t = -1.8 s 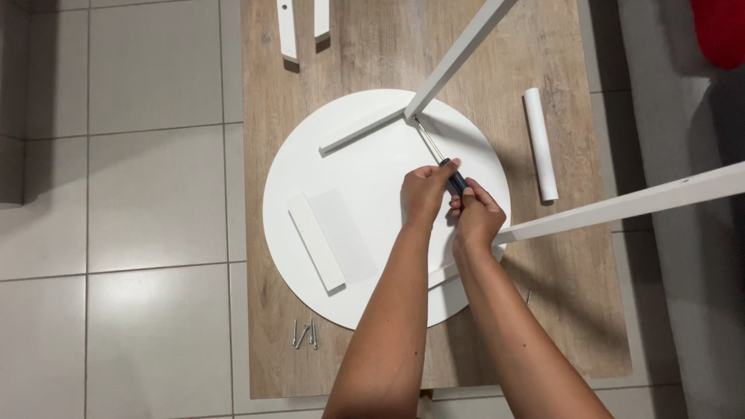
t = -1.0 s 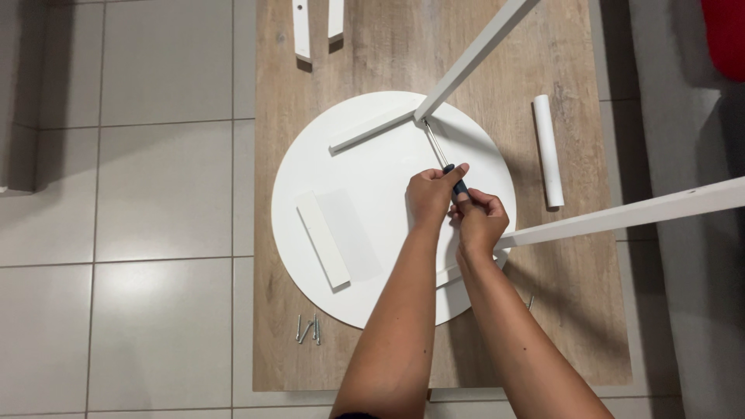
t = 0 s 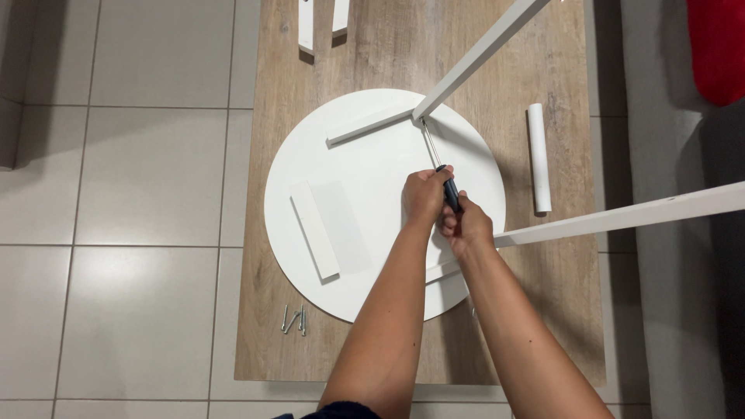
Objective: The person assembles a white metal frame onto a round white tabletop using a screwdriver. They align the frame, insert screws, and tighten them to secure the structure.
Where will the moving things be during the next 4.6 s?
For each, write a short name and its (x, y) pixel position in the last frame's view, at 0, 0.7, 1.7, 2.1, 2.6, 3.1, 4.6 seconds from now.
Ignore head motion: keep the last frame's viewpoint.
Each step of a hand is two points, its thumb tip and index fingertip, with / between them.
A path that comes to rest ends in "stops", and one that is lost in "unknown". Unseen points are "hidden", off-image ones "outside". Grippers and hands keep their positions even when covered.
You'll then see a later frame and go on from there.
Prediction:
right hand: (463, 194)/(450, 192) (461, 199)/(451, 195) (448, 197)/(451, 201) (459, 188)/(463, 186) (459, 194)/(449, 201) (456, 193)/(445, 196) (459, 201)/(456, 199)

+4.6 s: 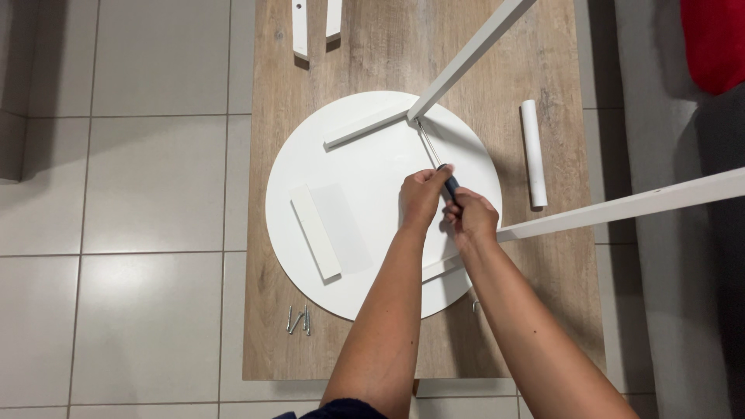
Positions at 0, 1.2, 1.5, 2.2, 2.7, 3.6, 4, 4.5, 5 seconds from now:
right hand: (459, 195)/(457, 193) (459, 190)/(445, 196) (450, 193)/(460, 188) (450, 194)/(454, 192) (449, 184)/(456, 189) (444, 194)/(458, 182) (459, 188)/(462, 191) (467, 183)/(449, 193) (450, 194)/(455, 194)

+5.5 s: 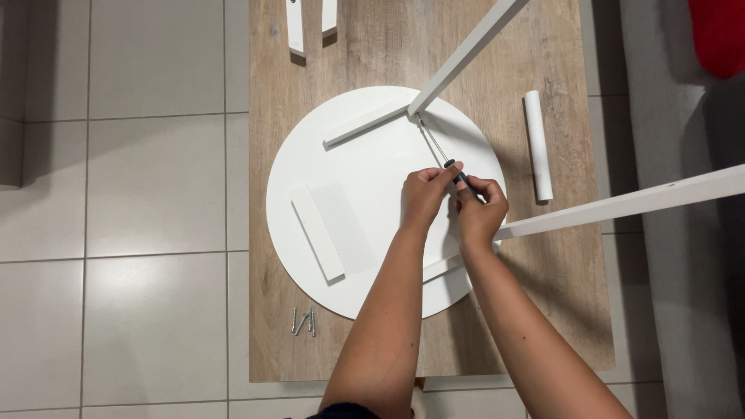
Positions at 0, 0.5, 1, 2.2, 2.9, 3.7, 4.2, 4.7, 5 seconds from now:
dark-handled screwdriver: (451, 165) (449, 168) (449, 167) (448, 167) (437, 174) (419, 242) (419, 244) (407, 242) (435, 245)
left hand: (457, 168)/(452, 188) (448, 169)/(450, 181) (452, 169)/(450, 184) (454, 173)/(450, 188) (444, 165)/(445, 190) (423, 233)/(431, 252) (423, 234)/(424, 250) (407, 233)/(411, 247) (430, 227)/(441, 238)
right hand: (461, 183)/(466, 183) (470, 188)/(462, 186) (469, 186)/(466, 193) (455, 185)/(465, 185) (501, 246)/(512, 246) (591, 195)/(600, 199) (596, 207)/(612, 203) (489, 275)/(482, 274) (477, 260)/(468, 261)

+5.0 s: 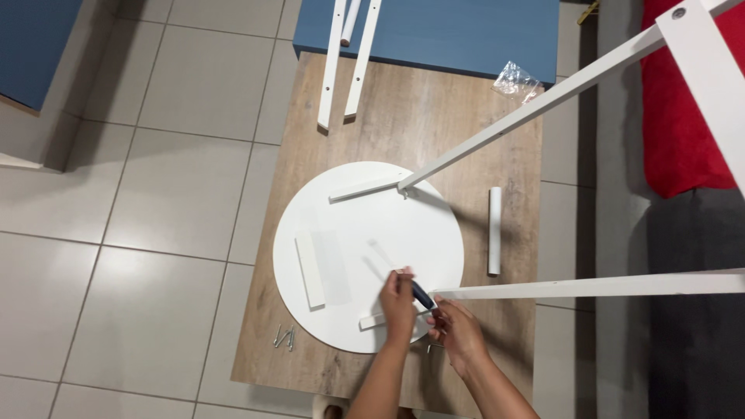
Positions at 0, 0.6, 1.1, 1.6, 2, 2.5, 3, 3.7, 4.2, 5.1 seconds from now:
dark-handled screwdriver: (410, 283) (450, 309) (496, 303) (502, 304) (505, 301) (499, 311) (500, 166) (493, 135) (484, 138) (423, 232)
left hand: (408, 268)/(415, 279) (412, 263)/(415, 267) (354, 210)/(346, 184) (349, 201)/(349, 190) (349, 202)/(348, 192) (383, 211)/(381, 208) (409, 199)/(412, 200) (411, 196)/(413, 204) (409, 196)/(414, 196) (407, 194)/(412, 194)
right hand: (441, 301)/(434, 300) (436, 311)/(438, 323) (474, 298)/(470, 302) (478, 295)/(481, 299) (479, 294)/(482, 297) (477, 305)/(481, 307) (474, 162)/(487, 156) (476, 148)/(474, 134) (469, 151)/(487, 133) (427, 238)/(421, 241)

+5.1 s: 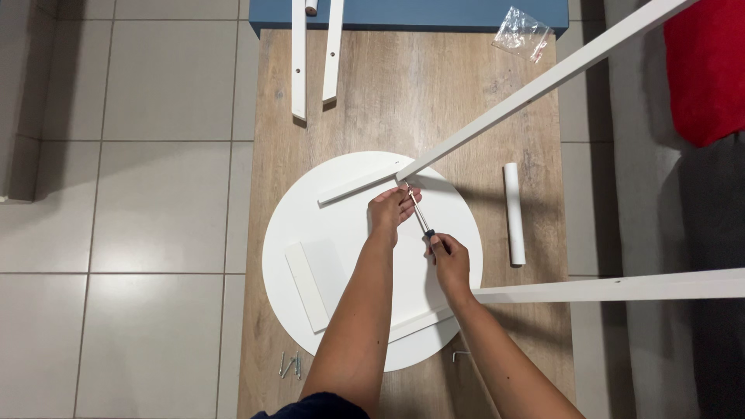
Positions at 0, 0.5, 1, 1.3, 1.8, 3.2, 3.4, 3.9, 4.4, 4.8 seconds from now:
left hand: (404, 188)/(409, 188) (401, 192)/(406, 187) (430, 227)/(425, 229) (435, 222)/(431, 230) (431, 225)/(426, 228) (431, 225)/(424, 227) (429, 224)/(421, 223) (427, 226)/(422, 225) (430, 230)/(424, 232) (428, 229)/(423, 242)
right hand: (432, 236)/(425, 240) (433, 232)/(420, 237) (437, 235)/(433, 233) (433, 235)/(438, 230) (443, 245)/(431, 251) (442, 247)/(440, 248) (441, 248)/(435, 255) (437, 248)/(436, 233) (439, 245)/(427, 242) (440, 249)/(439, 241)

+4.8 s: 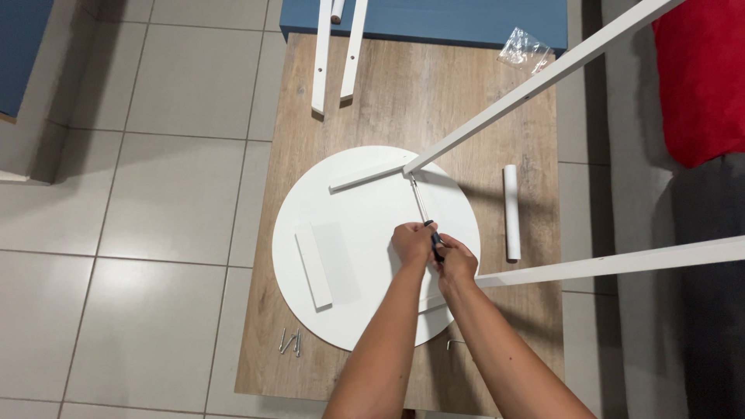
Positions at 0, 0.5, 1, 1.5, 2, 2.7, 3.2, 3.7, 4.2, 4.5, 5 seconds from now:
right hand: (443, 245)/(442, 238) (443, 241)/(441, 238) (449, 240)/(439, 245) (444, 247)/(443, 236) (443, 245)/(434, 248) (454, 241)/(443, 245) (441, 246)/(446, 234) (451, 242)/(443, 240) (456, 236)/(447, 245) (450, 239)/(442, 237) (448, 239)/(438, 244)

